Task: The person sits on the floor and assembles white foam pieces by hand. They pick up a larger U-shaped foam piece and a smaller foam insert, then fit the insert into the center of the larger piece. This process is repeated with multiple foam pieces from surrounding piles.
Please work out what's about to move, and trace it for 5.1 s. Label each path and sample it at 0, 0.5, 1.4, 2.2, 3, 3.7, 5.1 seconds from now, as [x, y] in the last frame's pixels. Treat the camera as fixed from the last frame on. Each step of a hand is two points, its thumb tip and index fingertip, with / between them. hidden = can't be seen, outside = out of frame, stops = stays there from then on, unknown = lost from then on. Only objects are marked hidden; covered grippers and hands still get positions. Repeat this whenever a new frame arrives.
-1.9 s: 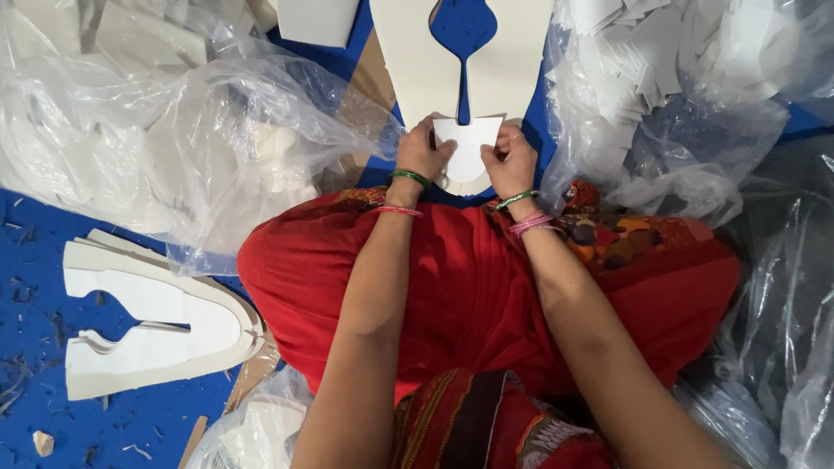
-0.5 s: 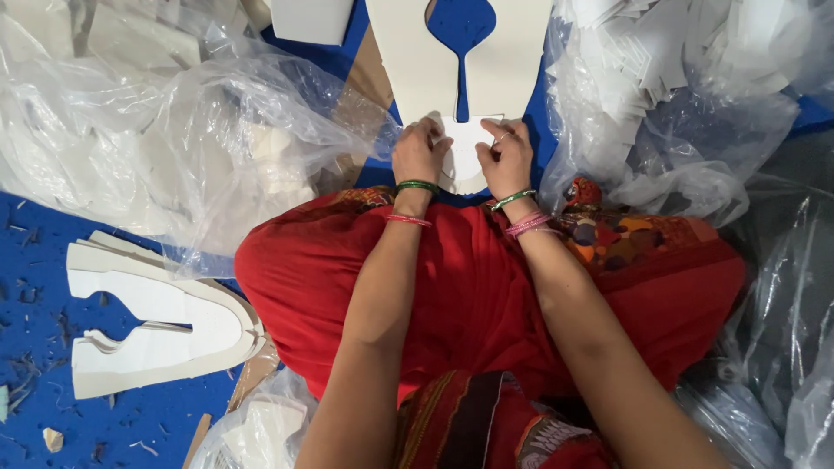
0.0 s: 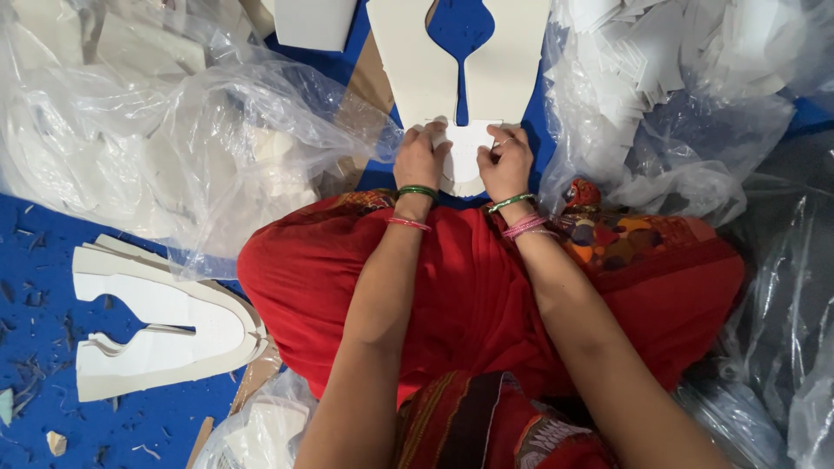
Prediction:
small white foam insert: [465, 150] [468, 144] [445, 141] [444, 137] [460, 152] [479, 171] outside
U-shaped cream foam piece: [461, 89] [461, 89] [461, 89] [461, 89] [461, 89] [461, 89] outside
U-shaped cream foam piece with curling ends: [314, 22] [314, 22] [314, 22] [314, 22] outside [559, 68] [187, 20]
left hand: [449, 144]/[441, 126] [452, 154]/[447, 114] [483, 204]/[468, 152] [470, 173]/[466, 123] outside [469, 120]/[453, 59] [121, 58]/[122, 24]
right hand: [483, 149]/[488, 128] [469, 153]/[492, 112] [479, 152]/[479, 147] [481, 108]/[492, 75] [429, 140]/[435, 89] [558, 78]/[562, 37] outside

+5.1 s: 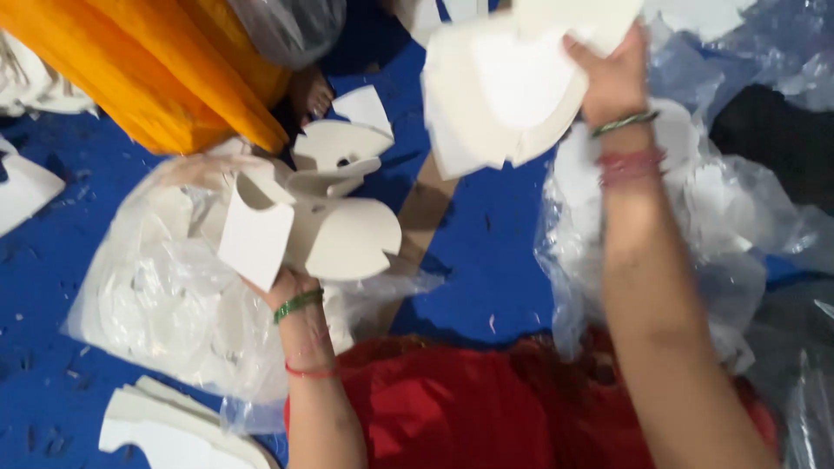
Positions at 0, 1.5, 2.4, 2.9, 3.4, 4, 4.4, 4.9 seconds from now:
small white foam insert: [519, 78] [552, 92] hidden hidden hidden hidden hidden hidden
U-shaped cream foam piece: [521, 65] [549, 105] hidden hidden hidden hidden hidden hidden
U-shaped foam piece with white lining: hidden [477, 233] [507, 237] stops
U-shaped cream foam piece with curling ends: [310, 228] [357, 204] [505, 275] [471, 269] [473, 277] [480, 276] [473, 263] [477, 284]
left hand: [245, 239]/[249, 217] [280, 216]/[278, 203] [462, 264]/[441, 219] [441, 274]/[432, 228] [446, 280]/[430, 230] [482, 287]/[445, 223] [496, 294]/[440, 225] [479, 260]/[454, 222]
right hand: [564, 49]/[589, 7] [508, 254]/[536, 222] [579, 277]/[534, 247] [503, 288]/[510, 272] [500, 291]/[514, 262] [502, 304]/[495, 232] [561, 222]/[556, 202] [655, 222]/[667, 222]

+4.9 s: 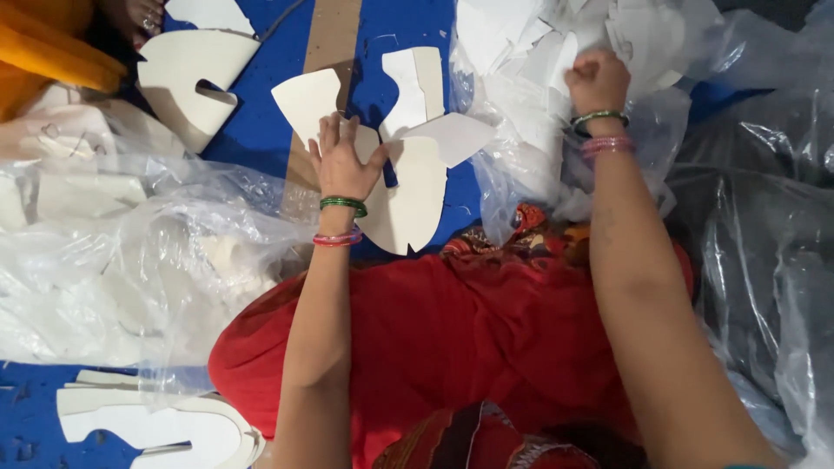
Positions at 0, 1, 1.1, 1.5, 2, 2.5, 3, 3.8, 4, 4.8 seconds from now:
U-shaped cream foam piece with curling ends: [395, 176] [384, 173] [384, 181] [365, 178] stops
small white foam insert: hidden outside [614, 2] [346, 140] [402, 213] [395, 201] stops
left hand: [389, 149]/[352, 115] [364, 141]/[355, 121] [368, 139]/[361, 125] [369, 153]/[381, 157] [395, 196]/[389, 186] [391, 190]/[373, 170] [394, 196]/[383, 173] stops
right hand: [563, 63]/[574, 59] outside outside [398, 188]/[396, 175] [428, 204]/[426, 191] [417, 192]/[416, 172] stops

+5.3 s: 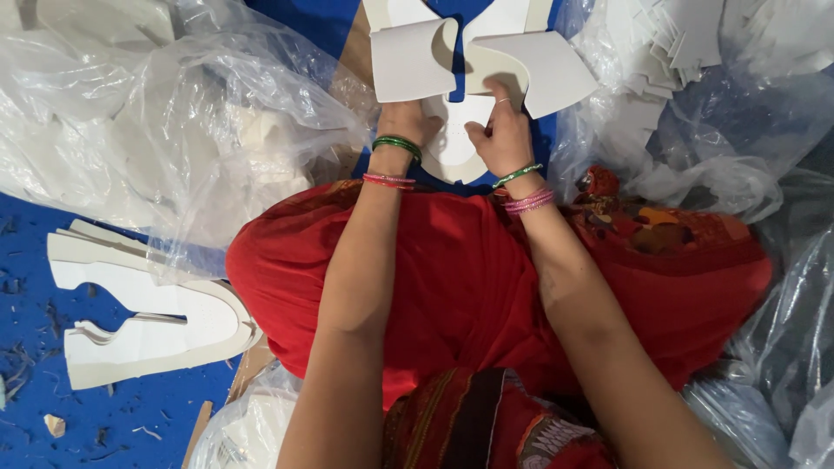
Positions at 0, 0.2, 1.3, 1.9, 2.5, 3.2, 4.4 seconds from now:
small white foam insert: [456, 129] [458, 128] [448, 100] [448, 100] [448, 100] [448, 100] hidden
U-shaped cream foam piece: outside outside outside outside outside [531, 162] [468, 59]
left hand: [439, 121]/[426, 84] [436, 120]/[420, 89] outside outside unknown
right hand: [468, 124]/[481, 88] [469, 127]/[487, 78] [470, 149]/[442, 51] [467, 130]/[440, 45] [460, 134]/[428, 48] [540, 175]/[538, 139] [499, 35]/outside

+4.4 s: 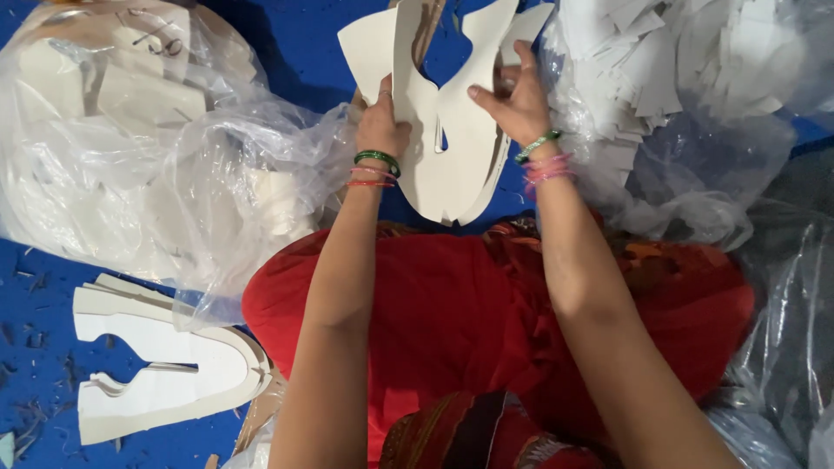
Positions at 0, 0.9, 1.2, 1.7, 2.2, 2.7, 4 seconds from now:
U-shaped cream foam piece: [446, 117] [447, 116] [447, 112] [445, 108] [460, 103] [460, 103] [463, 124]
small white foam insert: hidden hidden hidden hidden hidden [681, 47] [405, 89]
left hand: [402, 125]/[385, 71] [409, 127]/[356, 66] [399, 123]/[372, 80] [438, 140]/[423, 103] [472, 158]/[438, 110] [469, 143]/[474, 101] [404, 96]/[395, 89]
right hand: [477, 98]/[508, 52] [505, 95]/[511, 80] [489, 120]/[491, 96] [476, 128]/[481, 98] [628, 71]/[643, 69] [696, 79]/[713, 59] [518, 127]/[534, 112]

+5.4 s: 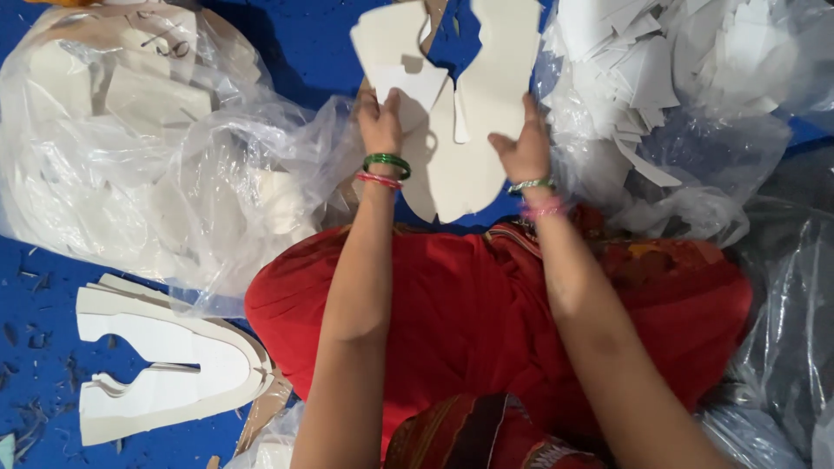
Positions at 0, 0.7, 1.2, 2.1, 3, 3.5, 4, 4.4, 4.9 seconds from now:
small white foam insert: [408, 94] [392, 85] [455, 175] [452, 172] [460, 167] [462, 169] [464, 165] [447, 162] [447, 162]
clear plastic bag of cream foam pieces: [156, 150] [156, 150] [156, 150] [156, 150] [156, 150] [156, 150] [156, 150] [156, 150] [141, 160]
left hand: [393, 93]/[388, 95] [384, 90]/[375, 84] [445, 162]/[436, 152] [441, 167]/[427, 157] [442, 166]/[426, 146] [443, 169]/[427, 152] [444, 172]/[427, 132] [424, 153]/[429, 137] [252, 138]/[240, 135]
right hand: [489, 136]/[527, 93] [444, 177]/[450, 168] [484, 164]/[490, 141] [474, 167]/[477, 150] [476, 168]/[479, 152] [477, 168]/[480, 153] [477, 166]/[476, 148] [440, 191]/[444, 145] [427, 193]/[424, 156]

